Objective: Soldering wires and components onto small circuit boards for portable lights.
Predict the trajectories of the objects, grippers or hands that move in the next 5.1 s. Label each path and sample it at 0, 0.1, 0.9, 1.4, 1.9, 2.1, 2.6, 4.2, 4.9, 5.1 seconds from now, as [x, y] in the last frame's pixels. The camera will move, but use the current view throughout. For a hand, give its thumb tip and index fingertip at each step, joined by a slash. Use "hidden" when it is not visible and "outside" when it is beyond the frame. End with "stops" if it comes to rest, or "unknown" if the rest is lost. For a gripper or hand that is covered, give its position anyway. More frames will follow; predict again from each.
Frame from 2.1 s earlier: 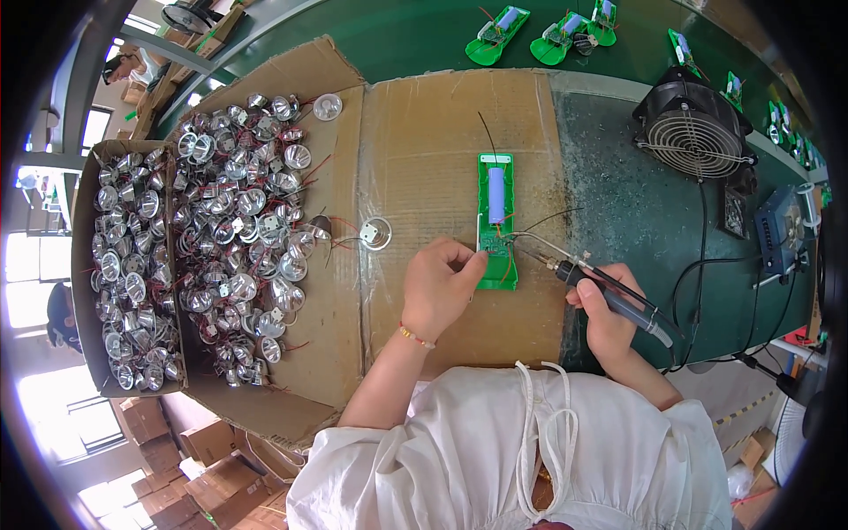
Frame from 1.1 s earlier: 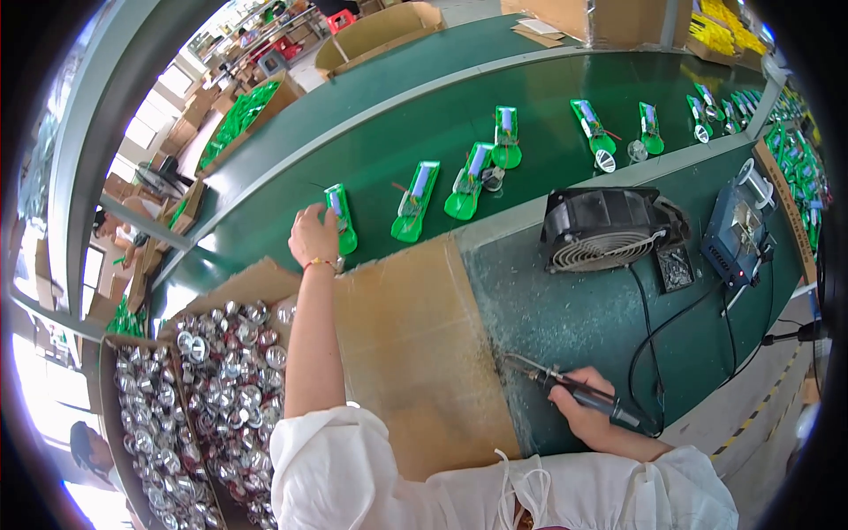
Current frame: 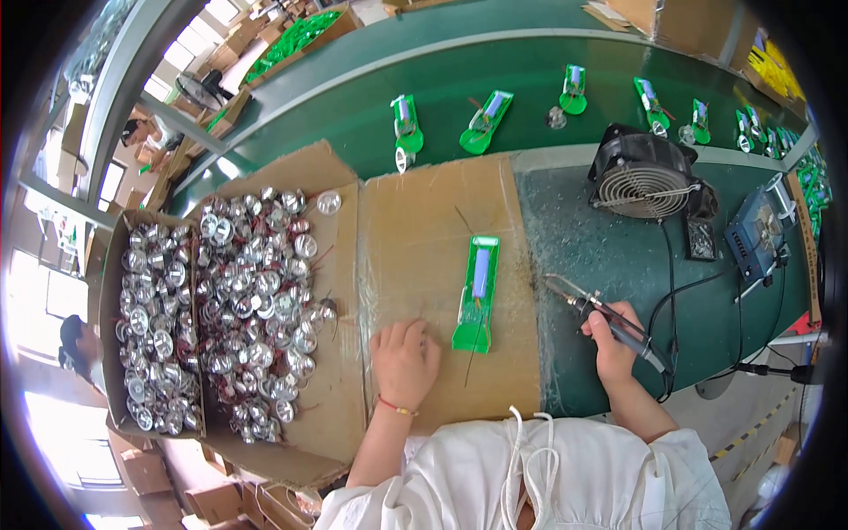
soldering iron: [613, 326] [615, 328] [571, 358] [580, 354] [576, 355] [575, 352] [575, 351] [495, 324] [610, 332] [602, 327]
green lamp housing with battery: [476, 294] [476, 294] [476, 294] [476, 294] [476, 294] [476, 294] [476, 294] [476, 294] [396, 168] [386, 129]
silver LED reflector with wires: hidden hidden [458, 364] [459, 364] [458, 363] [459, 362] [461, 361] [463, 362] [403, 222] [384, 168]
left hand: [428, 330]/[423, 322] [430, 331]/[428, 321] [466, 330]/[460, 332] [467, 331]/[460, 333] [469, 321]/[461, 325] [472, 319]/[463, 326] [475, 319]/[463, 326] [466, 325]/[466, 317] [379, 183]/[378, 185] [376, 126]/[369, 129]
right hand: [594, 312]/[599, 311] [595, 316]/[599, 314] [541, 349]/[550, 344] [553, 343]/[561, 340] [545, 345]/[553, 340] [542, 341]/[551, 336] [541, 340]/[550, 339] [496, 318]/[486, 301] [589, 318]/[597, 304] [583, 318]/[591, 306]

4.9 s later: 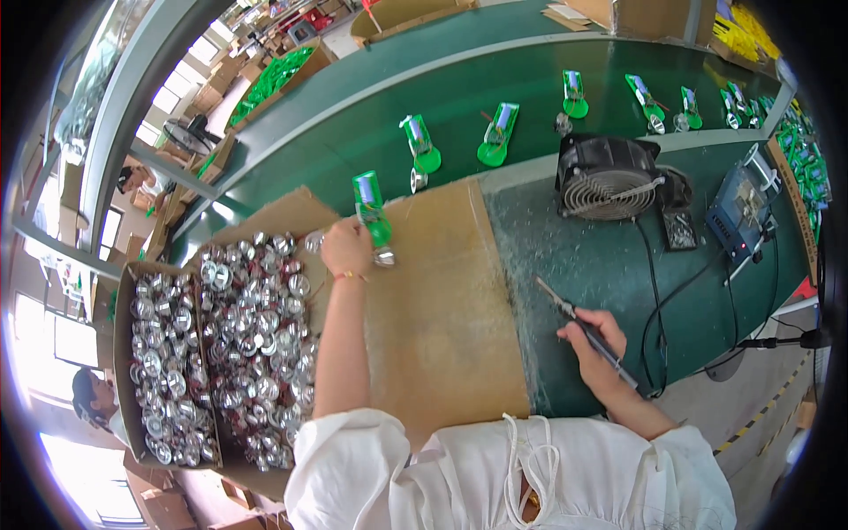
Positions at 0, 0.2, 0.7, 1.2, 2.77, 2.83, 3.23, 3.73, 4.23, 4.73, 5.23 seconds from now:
soldering iron: [592, 337] [583, 333] [596, 327] [597, 316] [556, 346] [553, 346] [552, 344] [556, 345] [561, 346] [551, 341] [553, 337]
green lamp housing with battery: [371, 208] [359, 171] [375, 169] stops
green lamp housing with battery: [498, 134] [498, 134] [488, 187] [461, 294] stops
silver LED reflector with wires: [384, 257] [362, 209] [376, 200] stops
left hand: [360, 223]/[359, 225] [352, 168]/[345, 171] [472, 214]/[466, 223] [318, 279]/[320, 283] [452, 332]/[448, 334] [452, 333]/[448, 335] [452, 331]/[448, 335] [452, 331]/[447, 336] [451, 339]/[445, 334] [447, 323]/[445, 328] [449, 324]/[447, 330]
right hand: [570, 326]/[576, 311] [564, 327]/[570, 314] [577, 321]/[581, 308] [579, 309]/[581, 296] [524, 342]/[532, 334] stops

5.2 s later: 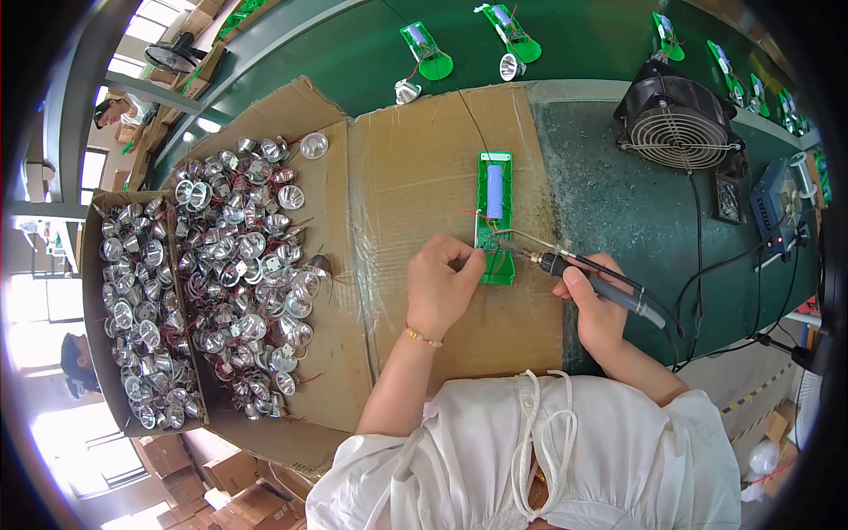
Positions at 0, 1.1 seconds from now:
soldering iron: [602, 285] [680, 284]
green lamp housing with battery: [496, 217] [374, 79]
left hand: [477, 252]/[472, 259] [363, 99]/[362, 109]
right hand: [567, 270]/[570, 266] [667, 265]/[670, 263]

